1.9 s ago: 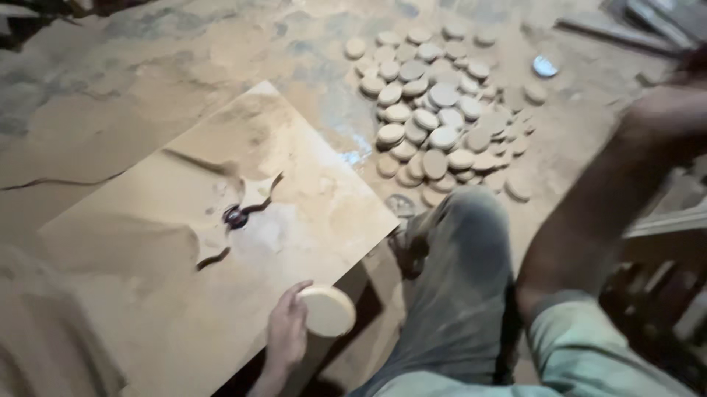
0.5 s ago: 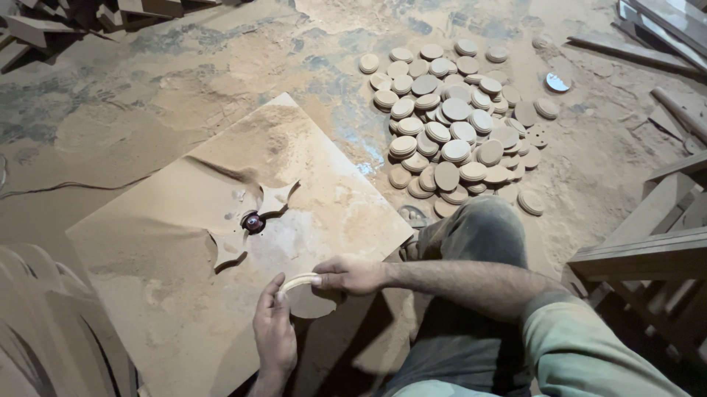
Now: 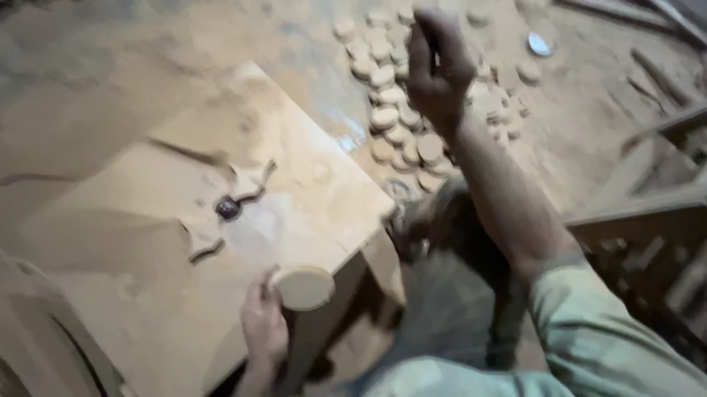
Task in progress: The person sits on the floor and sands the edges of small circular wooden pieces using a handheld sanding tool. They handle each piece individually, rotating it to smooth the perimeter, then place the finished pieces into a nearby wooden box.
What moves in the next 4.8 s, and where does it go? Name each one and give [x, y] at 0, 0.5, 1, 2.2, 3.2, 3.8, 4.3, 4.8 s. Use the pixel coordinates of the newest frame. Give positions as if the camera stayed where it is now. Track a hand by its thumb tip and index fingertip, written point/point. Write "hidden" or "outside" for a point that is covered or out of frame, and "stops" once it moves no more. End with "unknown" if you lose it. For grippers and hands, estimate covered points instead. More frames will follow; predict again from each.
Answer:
oval wooden disc: [302, 288] [308, 280] [310, 282] [271, 235] [281, 208] [269, 203] [268, 208] [265, 211]
left hand: [275, 285]/[278, 270] [279, 267]/[287, 251] [283, 269]/[291, 254] [245, 254]/[240, 229] [280, 240]/[275, 219] [273, 232]/[267, 216] [271, 231]/[265, 218] [266, 237]/[265, 219]
right hand: [413, 38]/[413, 37] [325, 161]/[339, 154] [311, 158]/[335, 152] [284, 220]/[271, 223] [310, 226]/[293, 208] [302, 217]/[282, 206] [309, 204]/[276, 202] [296, 209]/[270, 206]

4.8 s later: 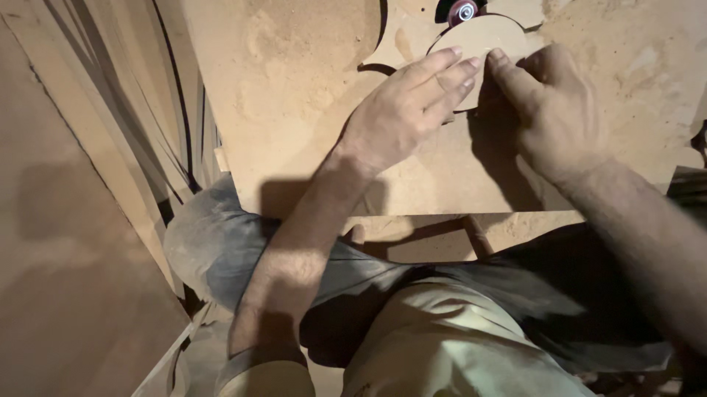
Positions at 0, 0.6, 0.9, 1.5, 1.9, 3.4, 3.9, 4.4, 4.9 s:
left hand: [447, 97]/[470, 76] [447, 124]/[467, 76] [465, 128]/[471, 81] [446, 101]/[471, 81] [446, 102]/[474, 78] [447, 87]/[469, 73] [451, 100]/[472, 71] [450, 106]/[475, 70] [449, 115]/[470, 75]
right hand: [514, 91]/[489, 58] [479, 89]/[497, 108] [484, 70]/[506, 96] [477, 40]/[503, 54] [449, 136]/[498, 74] [519, 85]/[503, 49] [480, 92]/[491, 118] [482, 72]/[499, 85] [466, 86]/[486, 111]

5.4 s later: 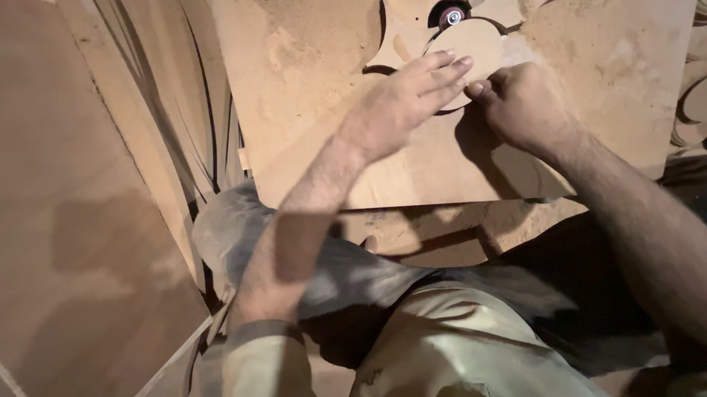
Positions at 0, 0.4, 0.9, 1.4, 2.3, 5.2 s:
oval wooden disc: [463, 63] [466, 64] [469, 65] [481, 63] [476, 76] hidden
left hand: [436, 101]/[469, 74] [441, 100]/[465, 80] [455, 107]/[472, 84] [486, 119]/[492, 77] [440, 71]/[450, 40] outside
right hand: [464, 80]/[482, 95] [475, 74]/[485, 82] [489, 64]/[506, 73] [497, 66]/[524, 87] [558, 65]/[530, 66] outside

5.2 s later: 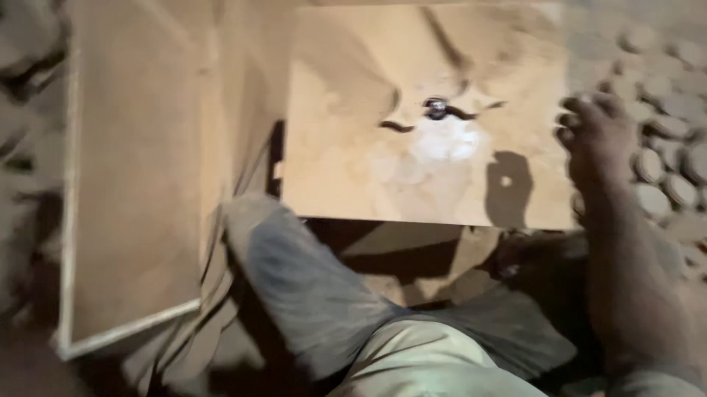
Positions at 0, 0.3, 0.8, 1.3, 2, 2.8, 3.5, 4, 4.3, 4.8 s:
oval wooden disc: hidden [362, 148] [436, 172] [447, 156] [451, 146] stops
left hand: [56, 140]/outside [326, 154]/[327, 119] [418, 178]/[414, 146] [425, 179]/[442, 156] [443, 173]/[446, 146] [426, 163]/[444, 152] [434, 160]/[443, 148] stops
right hand: [574, 86]/[576, 83] [475, 130]/[465, 118] [457, 186]/[457, 155] [444, 196]/[459, 155] [452, 180]/[463, 144] [453, 178]/[460, 141] [456, 173]/[457, 133] [458, 180]/[462, 144] [457, 175]/[467, 144] [457, 174]/[462, 142]

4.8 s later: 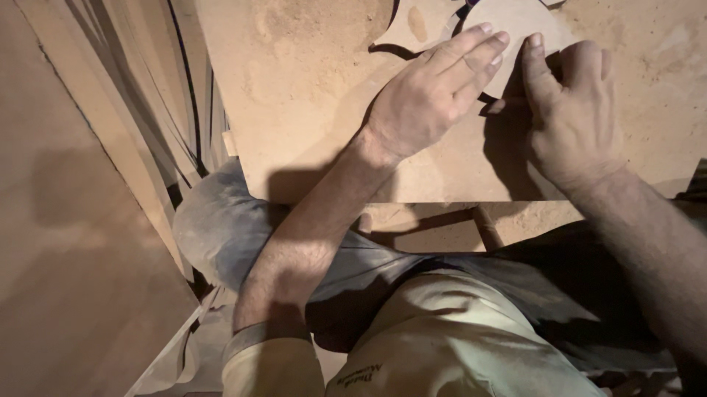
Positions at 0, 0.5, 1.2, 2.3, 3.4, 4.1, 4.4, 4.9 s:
oval wooden disc: [508, 46] [506, 43] [505, 40] [501, 37] [500, 43] [483, 50] [493, 51] [501, 47]
left hand: [474, 74]/[498, 50] [467, 72]/[493, 53] [477, 77]/[492, 48] [489, 82]/[483, 67] [478, 84]/[494, 61] [450, 73]/[474, 59] [451, 78]/[472, 63] [462, 91]/[477, 64]
right hand: [511, 98]/[529, 38] [532, 82]/[527, 32] [538, 79]/[506, 51] [536, 73]/[508, 52] [523, 75]/[518, 38] [523, 64]/[515, 38] [517, 41]/[531, 30] [526, 69]/[542, 42]

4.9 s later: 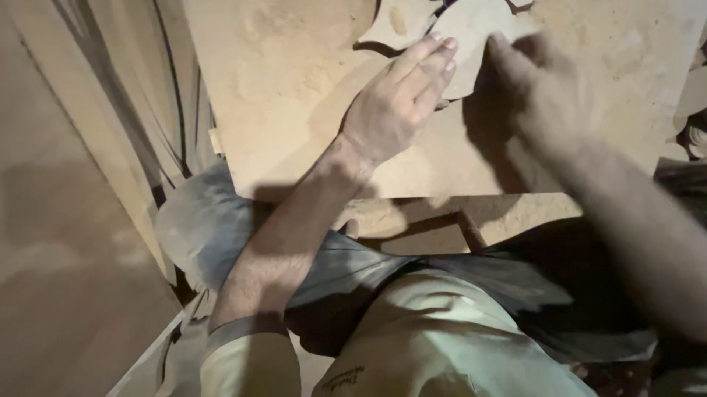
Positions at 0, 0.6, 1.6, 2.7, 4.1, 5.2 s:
left hand: [435, 87]/[448, 62] [434, 81]/[454, 66] [446, 91]/[457, 63] [451, 84]/[470, 58] [458, 73]/[477, 59] [463, 74]/[476, 51]
right hand: [493, 66]/[507, 42] [478, 91]/[495, 39] [486, 97]/[492, 31] [497, 92]/[494, 34] [494, 80]/[490, 37] [537, 64]/[517, 35]

